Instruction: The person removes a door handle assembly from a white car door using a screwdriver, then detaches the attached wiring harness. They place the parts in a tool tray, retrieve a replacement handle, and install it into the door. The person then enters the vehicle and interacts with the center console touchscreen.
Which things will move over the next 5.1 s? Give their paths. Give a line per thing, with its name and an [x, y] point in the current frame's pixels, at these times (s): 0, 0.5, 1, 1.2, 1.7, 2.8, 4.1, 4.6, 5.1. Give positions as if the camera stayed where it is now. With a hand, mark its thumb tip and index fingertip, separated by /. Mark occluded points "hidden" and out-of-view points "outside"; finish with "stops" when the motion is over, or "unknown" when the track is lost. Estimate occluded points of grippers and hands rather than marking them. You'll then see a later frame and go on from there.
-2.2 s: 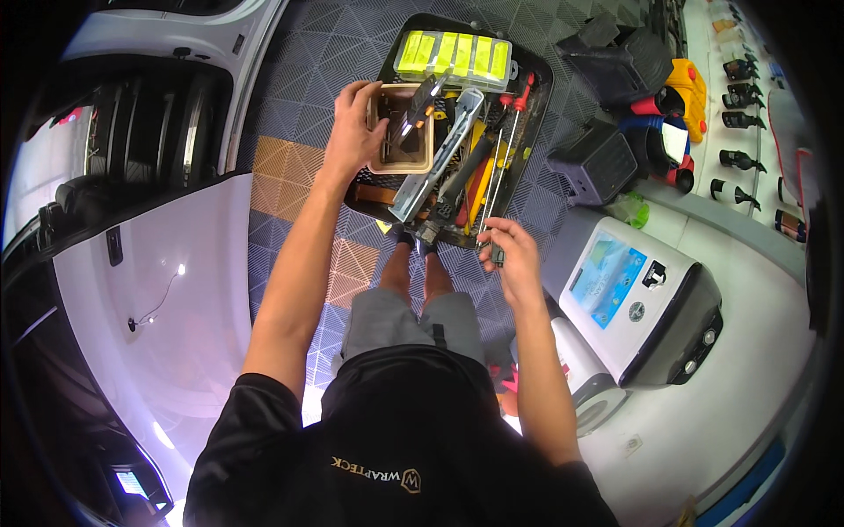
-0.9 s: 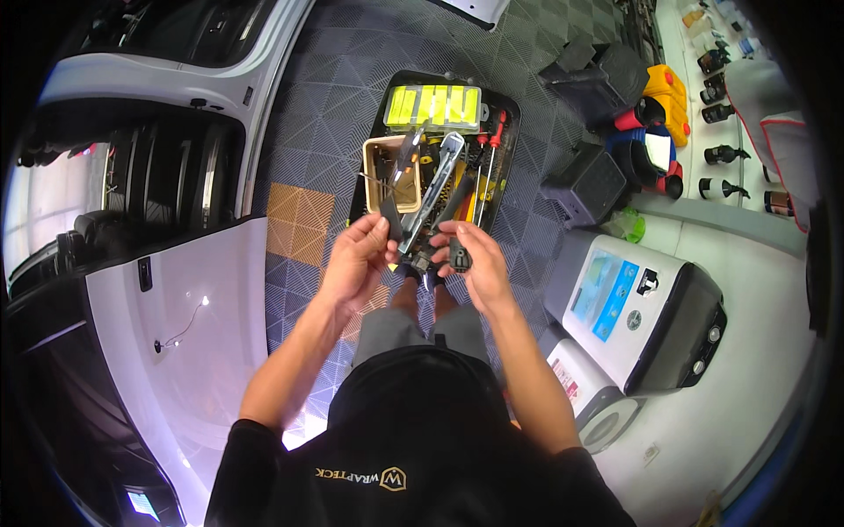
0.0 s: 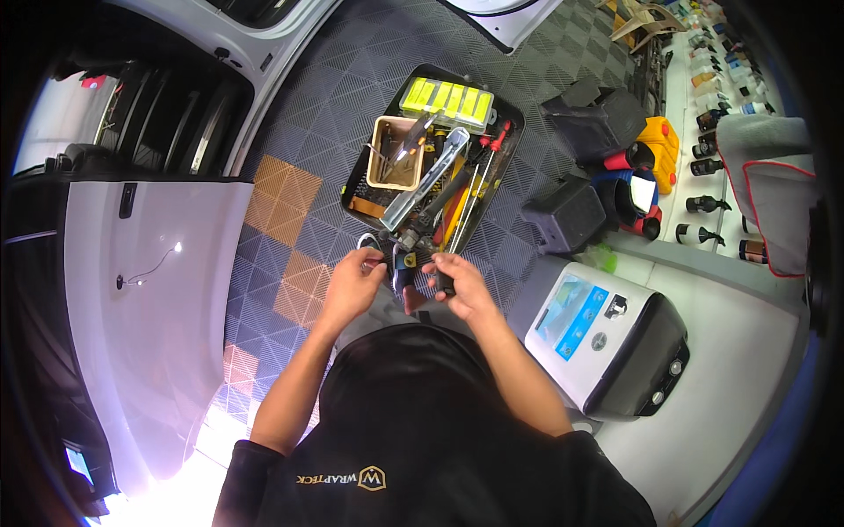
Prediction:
long black handle insert: [440, 202] [440, 202] [425, 218] [442, 194] [452, 194] [448, 195] [442, 192] [442, 173] [438, 172]
small black plastic cap: [444, 281] [403, 157] [403, 170] stops
left hand: [385, 268]/[380, 257] [373, 274]/[368, 262] [422, 238]/[421, 219] [425, 230]/[429, 219] [420, 232]/[426, 222] [379, 173]/[380, 167] [416, 221]/[402, 213] [411, 211]/[405, 208] [411, 204]/[404, 211]
right hand: [438, 257]/[434, 255] [402, 166]/[401, 160] [418, 167]/[418, 157] [444, 214]/[440, 206] [421, 230]/[431, 219] [424, 232]/[432, 223] [428, 214]/[422, 216] [426, 189]/[425, 197] [422, 190]/[432, 190]

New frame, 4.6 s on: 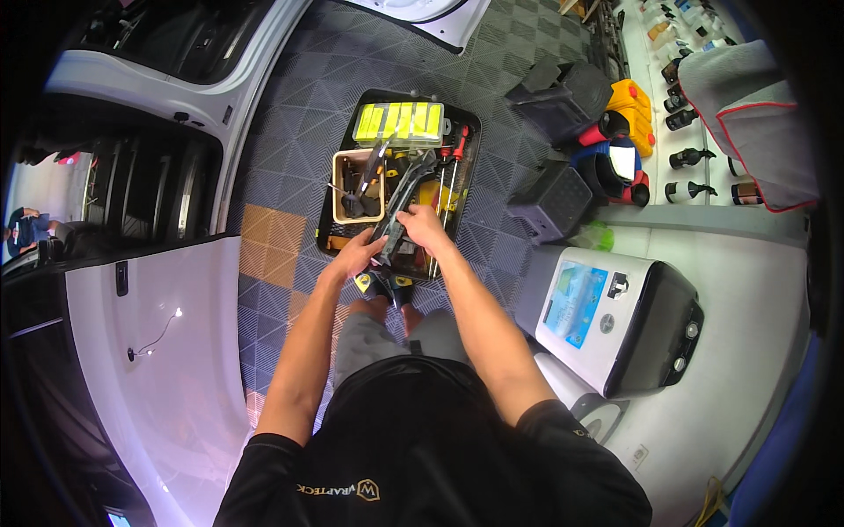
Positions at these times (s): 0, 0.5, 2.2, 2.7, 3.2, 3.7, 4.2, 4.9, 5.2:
white door handle: [404, 195] [401, 197] [409, 213] [451, 215] [391, 126] [327, 44] [210, 8] outside outside
left hand: [387, 238]/[383, 235] [386, 232]/[383, 239] [311, 273]/[306, 260] [244, 280]/[243, 274] [204, 194]/[209, 192] [218, 97]/[222, 99] [211, 20]/[228, 19] outside outside
right hand: [398, 213]/[401, 220] [395, 215]/[405, 212] [407, 209]/[411, 210] [461, 210]/[465, 201] [369, 164]/[375, 158] [330, 57]/[330, 56] [213, 10]/[216, 11] outside outside

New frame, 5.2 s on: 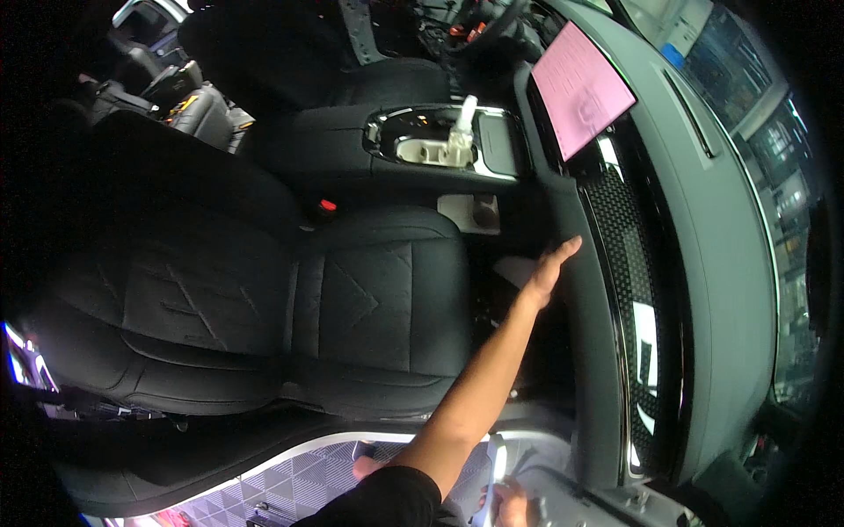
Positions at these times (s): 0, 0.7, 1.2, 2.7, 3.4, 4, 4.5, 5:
white door handle: [497, 481] [508, 488] [516, 481] [534, 420] [573, 303] [563, 313] hidden hidden
glove box lid: [561, 336] [561, 336] [559, 317] [536, 346] [532, 342] [530, 325] [576, 356] [599, 331]
left hand: [575, 237]/[580, 239] [544, 223]/[563, 228] [540, 223]/[559, 222] [541, 350]/[534, 329] [538, 351]/[535, 345] [535, 349]/[535, 354] [575, 348]/[580, 338] [356, 498]/[356, 498]
right hand: [495, 489]/[498, 475] [515, 466]/[509, 460] [514, 487]/[514, 477] [529, 438]/[542, 417] [571, 307]/[584, 283] [535, 387]/[531, 373] [468, 498]/[457, 487] [485, 459]/[482, 453]

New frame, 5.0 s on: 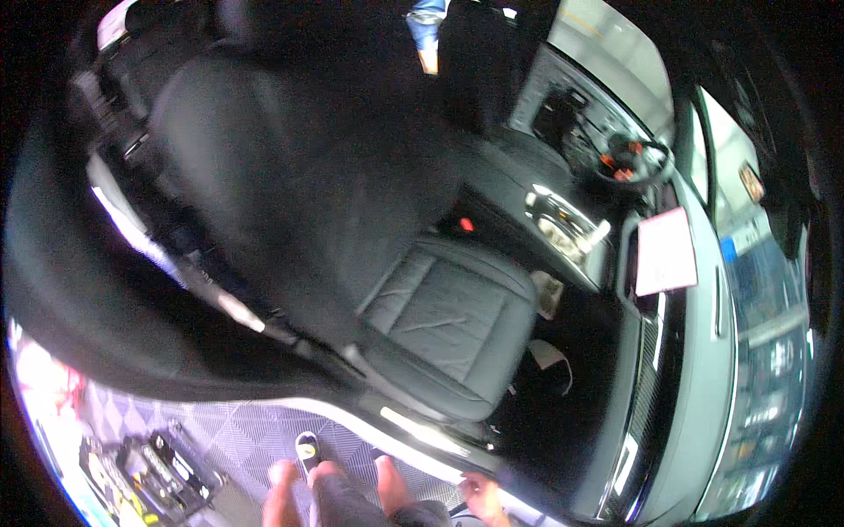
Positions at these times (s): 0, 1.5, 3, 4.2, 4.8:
left hand: [298, 473]/[296, 472] [69, 342]/[71, 335] [74, 267]/[80, 270] [71, 267]/[74, 277] [80, 246]/[87, 253]
right hand: [468, 484]/[465, 479] [171, 346]/[177, 350] [76, 292]/[80, 293] [64, 291]/[68, 294] [79, 389]/[85, 391]

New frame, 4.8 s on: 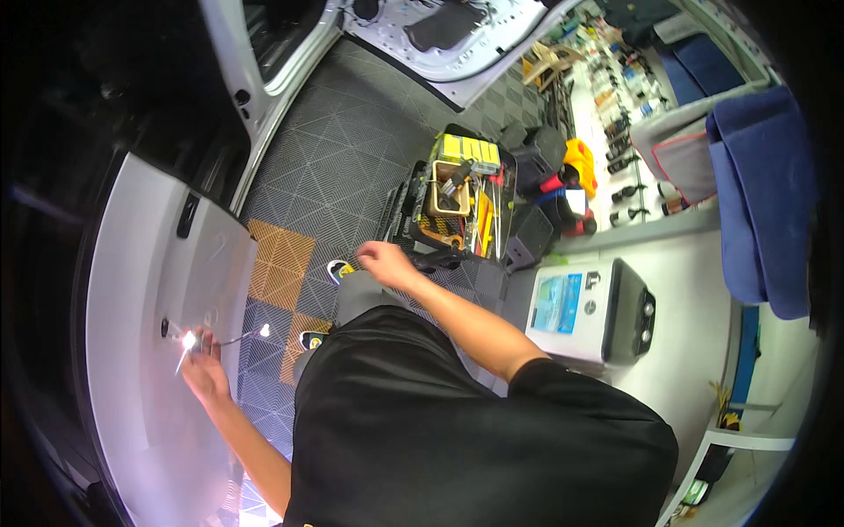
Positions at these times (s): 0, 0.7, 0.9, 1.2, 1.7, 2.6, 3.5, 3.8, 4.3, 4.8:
wiring harness with LED light: [224, 343] [219, 314] [219, 322] [221, 347] [219, 335] [223, 320] [222, 320] [228, 325] [228, 348] [227, 340]
left hand: [182, 341]/[188, 328] [179, 334]/[186, 330] [186, 340]/[195, 336] [196, 355]/[204, 349] [167, 341]/[176, 328] [173, 345]/[180, 334] [182, 332]/[191, 323] [183, 332]/[190, 324] [175, 333]/[187, 332] [175, 331]/[190, 326]
right hand: [361, 257]/[358, 255] [280, 324]/[277, 335] [222, 305]/[221, 324] [224, 332]/[228, 342] [241, 319]/[229, 320] [258, 292]/[246, 297] [262, 273]/[259, 280] [268, 297]/[264, 303] [276, 315]/[271, 314] [278, 309]/[274, 310]

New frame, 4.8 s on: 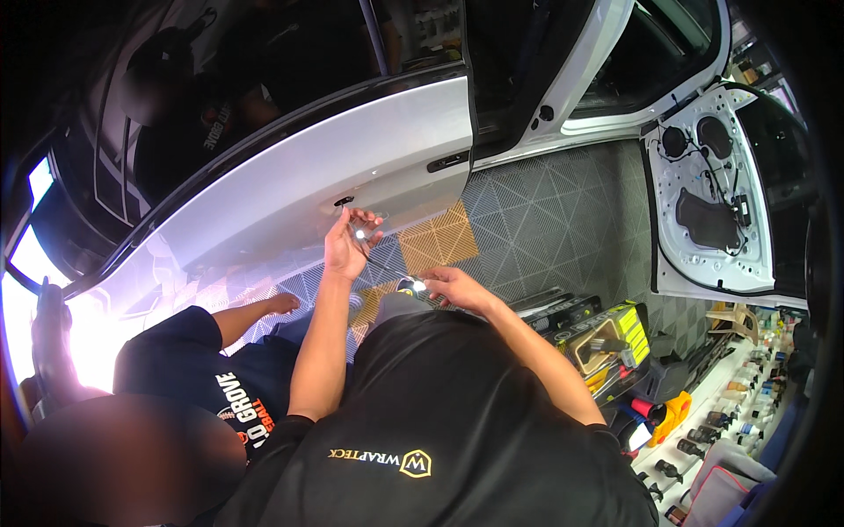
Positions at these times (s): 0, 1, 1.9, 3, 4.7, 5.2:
wiring harness with LED light: [374, 261] [385, 261] [379, 247] [363, 264] [346, 261] [346, 261]
left hand: [344, 205]/[358, 216] [366, 240]/[369, 232] [413, 261]/[418, 255] [395, 281]/[398, 277] [596, 162]/[586, 168] [671, 200]/[668, 207]
right hand: [424, 284]/[418, 277] [416, 277]/[411, 282] [425, 265]/[413, 270] [445, 313]/[431, 293] [630, 156]/[630, 159] [655, 97]/[655, 101]

